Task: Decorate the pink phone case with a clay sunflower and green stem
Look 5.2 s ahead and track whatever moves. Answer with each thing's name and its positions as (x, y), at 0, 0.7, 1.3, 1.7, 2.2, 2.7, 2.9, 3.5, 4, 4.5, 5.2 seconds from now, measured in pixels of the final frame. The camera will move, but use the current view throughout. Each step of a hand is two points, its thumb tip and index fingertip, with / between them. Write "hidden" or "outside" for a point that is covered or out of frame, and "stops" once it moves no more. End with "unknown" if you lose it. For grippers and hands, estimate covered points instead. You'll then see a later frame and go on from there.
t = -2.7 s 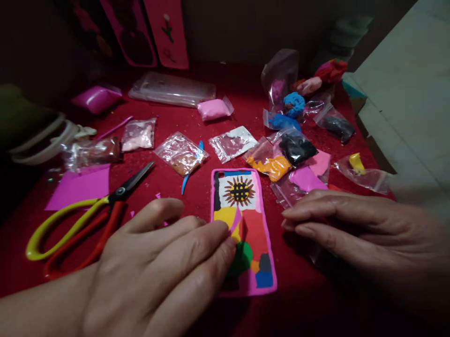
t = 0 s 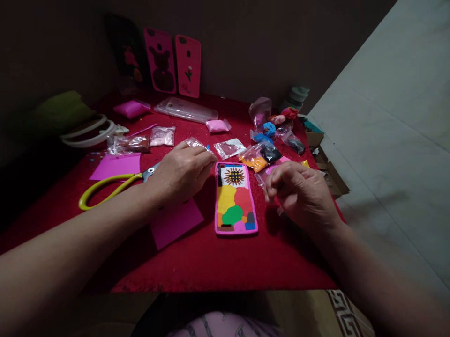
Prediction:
small green clay piece: hidden (277, 179) (273, 181) (275, 176) (265, 182) (264, 187) (267, 188) (266, 184) (268, 187) (272, 188) (271, 175)
right hand: (277, 166)/(274, 182) (266, 184)/(270, 179) (263, 187)/(265, 177) (272, 174)/(263, 173) (261, 185)/(260, 176) (260, 190)/(259, 183) (259, 195)/(265, 187) (263, 184)/(261, 181) (264, 189)/(266, 186) (267, 192)/(272, 187) (270, 176)/(265, 169)

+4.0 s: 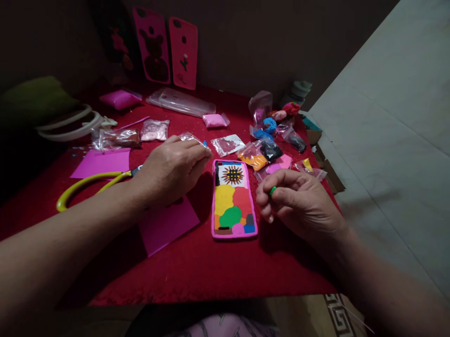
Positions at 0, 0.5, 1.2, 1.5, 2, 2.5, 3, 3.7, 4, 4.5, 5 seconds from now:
small green clay piece: (273, 190) (278, 191) (277, 177) (286, 180) (279, 183) (283, 186) (287, 184) (282, 183) (289, 184) (289, 225) (267, 288)
left hand: (208, 156)/(208, 162) (208, 156)/(207, 162) (208, 156)/(207, 161) (208, 156)/(207, 161) (208, 156)/(207, 161) (209, 156)/(209, 160) (208, 156)/(208, 161) (211, 156)/(210, 161) (209, 156)/(209, 161) (236, 183)/(246, 176) (270, 289)/(285, 297)
right hand: (269, 192)/(269, 189) (273, 197)/(276, 190) (276, 178)/(270, 169) (283, 183)/(283, 181) (279, 184)/(271, 182) (280, 188)/(278, 188) (288, 184)/(282, 188) (278, 178)/(270, 184) (291, 185)/(284, 192) (292, 222)/(273, 220) (288, 310)/(253, 283)

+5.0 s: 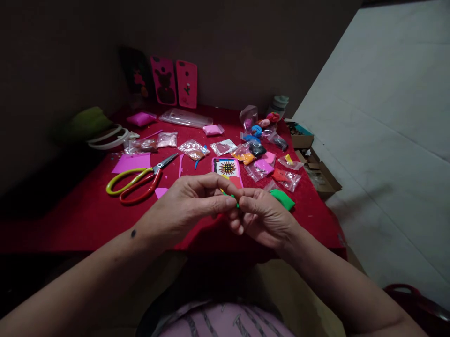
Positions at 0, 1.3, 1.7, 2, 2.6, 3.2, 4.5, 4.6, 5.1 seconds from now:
small green clay piece: (234, 199) (223, 206) (224, 208) (223, 209) (226, 209) (224, 208) (223, 211) stops
left hand: (237, 202)/(242, 200) (231, 210)/(236, 204) (230, 211)/(235, 205) (228, 209)/(232, 210) (228, 211)/(234, 206) (227, 209)/(231, 208) stops
right hand: (239, 197)/(231, 206) (225, 208)/(222, 215) (221, 215)/(221, 213) (225, 211)/(218, 217) (219, 219)/(220, 217) (222, 211)/(216, 221) (222, 212)/(217, 222) (222, 213)/(217, 222) (222, 218)/(217, 222)

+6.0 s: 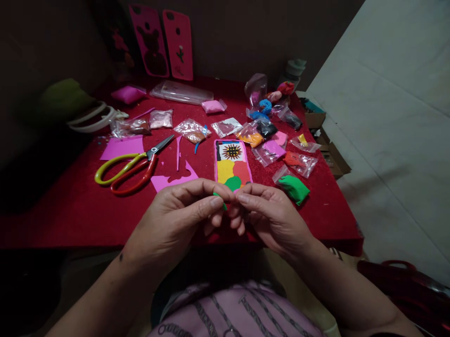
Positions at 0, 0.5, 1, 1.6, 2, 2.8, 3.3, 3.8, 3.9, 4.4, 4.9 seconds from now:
small green clay piece: (219, 199) (219, 202) (230, 220) (233, 218) (234, 218) (237, 214) (236, 213) (239, 213) stops
left hand: (228, 198)/(232, 199) (232, 205)/(230, 196) (234, 221)/(235, 191) (237, 219)/(230, 189) (236, 214)/(236, 192) (237, 220)/(237, 234) (240, 223)/(237, 226) (239, 218)/(240, 230) (238, 218)/(241, 227) (243, 223)/(238, 227) (239, 218)/(239, 229)
right hand: (235, 196)/(234, 203) (234, 201)/(232, 203) (222, 226)/(229, 213) (232, 219)/(228, 209) (234, 216)/(233, 215) (233, 217)/(231, 210) (234, 211)/(233, 210) (233, 217)/(233, 211) (233, 215)/(234, 211) (232, 214)/(238, 216) (236, 213)/(235, 205)

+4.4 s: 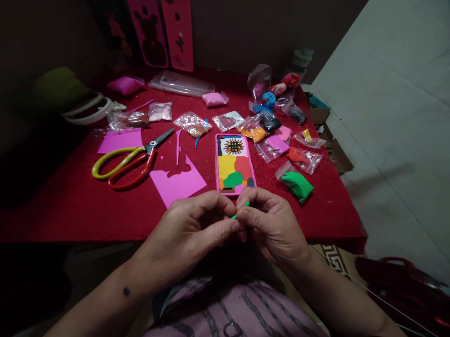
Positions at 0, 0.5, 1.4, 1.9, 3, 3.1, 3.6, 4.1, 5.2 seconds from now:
small green clay piece: (241, 210) (241, 207) (238, 209) (244, 202) (239, 199) (239, 199) (236, 207) (238, 206) (240, 205)
left hand: (245, 221)/(240, 224) (240, 215)/(241, 227) (248, 224)/(246, 203) (233, 211)/(241, 202) (230, 207)/(236, 206) (229, 207)/(237, 207) (227, 207)/(243, 214) (236, 215)/(243, 219) (239, 213)/(246, 212)
right hand: (234, 211)/(240, 213) (238, 210)/(237, 202) (239, 202)/(243, 207) (240, 206)/(239, 204) (239, 204)/(242, 196) (238, 203)/(240, 194) (240, 198)/(238, 196) (241, 200)/(239, 201) (238, 203)/(237, 200)

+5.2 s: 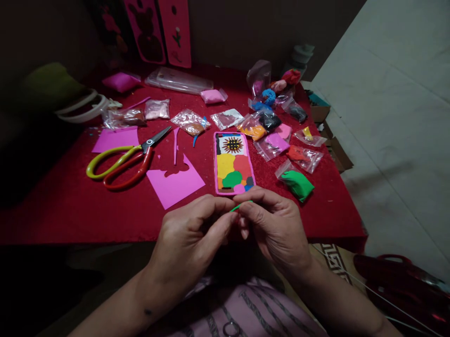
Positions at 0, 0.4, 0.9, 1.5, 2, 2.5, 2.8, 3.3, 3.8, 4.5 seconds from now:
small green clay piece: (239, 206) (240, 206) (238, 208) (235, 208) (239, 206) (237, 209) (240, 212) stops
left hand: (238, 214)/(245, 212) (237, 215)/(240, 221) (242, 213)/(242, 222) (237, 214)/(240, 214) (238, 212)/(240, 212) (243, 218)/(242, 217) (245, 219)/(246, 223) (244, 222)/(246, 233) (250, 227)/(253, 230) (244, 227)/(247, 231)
right hand: (237, 204)/(236, 201) (240, 206)/(235, 199) (239, 206)/(235, 200) (238, 202)/(233, 201) (241, 204)/(234, 199) (239, 201)/(238, 202) (238, 200)/(239, 206) (243, 200)/(241, 211) (241, 200)/(239, 209) (239, 198)/(238, 208)

